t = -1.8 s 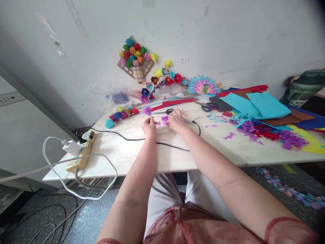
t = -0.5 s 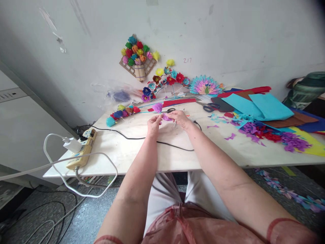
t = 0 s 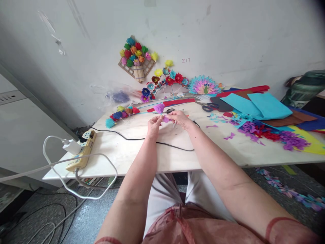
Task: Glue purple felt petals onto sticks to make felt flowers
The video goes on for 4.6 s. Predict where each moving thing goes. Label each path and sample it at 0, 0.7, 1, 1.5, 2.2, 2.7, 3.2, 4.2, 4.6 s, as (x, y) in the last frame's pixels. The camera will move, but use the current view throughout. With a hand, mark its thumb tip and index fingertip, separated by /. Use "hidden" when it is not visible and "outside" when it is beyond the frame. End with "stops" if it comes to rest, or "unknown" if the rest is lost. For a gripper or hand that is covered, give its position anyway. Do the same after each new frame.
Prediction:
purple felt flower on a stick: (159, 108) (163, 112) (165, 112) stops
left hand: (163, 116)/(164, 117) (167, 118)/(166, 123) (168, 119)/(167, 123) (169, 119)/(168, 124) (169, 120)/(168, 124) stops
right hand: (166, 117)/(167, 119) (170, 112)/(172, 112) (167, 113)/(169, 113) (168, 113)/(170, 113) (168, 113)/(170, 113) (169, 114)/(171, 111) stops

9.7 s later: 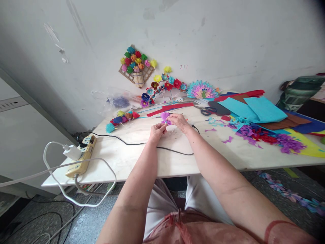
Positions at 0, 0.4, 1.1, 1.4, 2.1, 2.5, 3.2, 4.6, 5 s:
white hot glue gun: hidden hidden (184, 122) (182, 121) (175, 111) stops
left hand: (168, 123)/(167, 130) (168, 124)/(167, 129) (163, 122)/(163, 125) stops
right hand: (169, 118)/(167, 121) (169, 119)/(168, 121) (185, 121)/(187, 118) (184, 126)/(184, 119) (174, 117)/(179, 120) (174, 118)/(179, 122) (174, 119)/(180, 122) (173, 118)/(175, 122) (173, 117)/(175, 120)

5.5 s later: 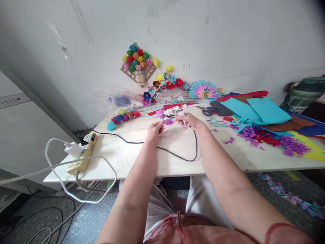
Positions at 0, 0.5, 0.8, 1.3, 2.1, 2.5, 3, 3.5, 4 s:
white hot glue gun: (176, 110) (176, 110) (180, 107) (178, 109) (176, 111) (175, 111) (176, 110) (181, 106) (177, 110)

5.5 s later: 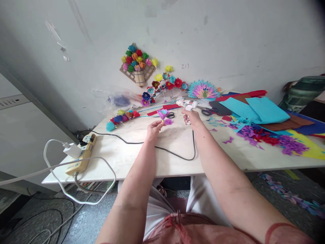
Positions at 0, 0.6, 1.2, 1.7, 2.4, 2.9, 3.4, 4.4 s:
white hot glue gun: (187, 105) (184, 106) (184, 105) (180, 107) (186, 103) (186, 104) (181, 106) (175, 111)
right hand: (182, 110)/(184, 112) (179, 113)/(181, 114) (178, 112)/(181, 113) (177, 116)/(180, 119) (181, 111)/(182, 114) (180, 111)/(181, 114) (177, 115)/(179, 118) (174, 121)/(179, 122)

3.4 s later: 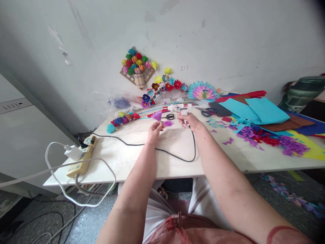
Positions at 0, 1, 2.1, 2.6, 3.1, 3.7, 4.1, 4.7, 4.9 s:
purple felt flower on a stick: (157, 117) (157, 117) (158, 117) (159, 117) (159, 117) (160, 117) (155, 117) (148, 116) (146, 116)
white hot glue gun: (181, 108) (175, 113) (174, 114) (176, 112) (174, 114) (178, 110) (182, 117) (179, 123) (186, 124)
left hand: (163, 123)/(163, 124) (163, 123)/(164, 123) (163, 124)/(165, 124) (164, 124)/(165, 125) (164, 124)/(165, 125) (165, 124)/(165, 126) (160, 123)/(162, 123) (155, 121)/(156, 122) (153, 121)/(154, 122)
right hand: (177, 117)/(179, 119) (174, 122)/(179, 123) (173, 122)/(179, 124) (173, 120)/(178, 121) (173, 122)/(180, 124) (175, 118)/(179, 120) (184, 121)/(184, 119) (179, 121)/(179, 117) (168, 127)/(165, 125)

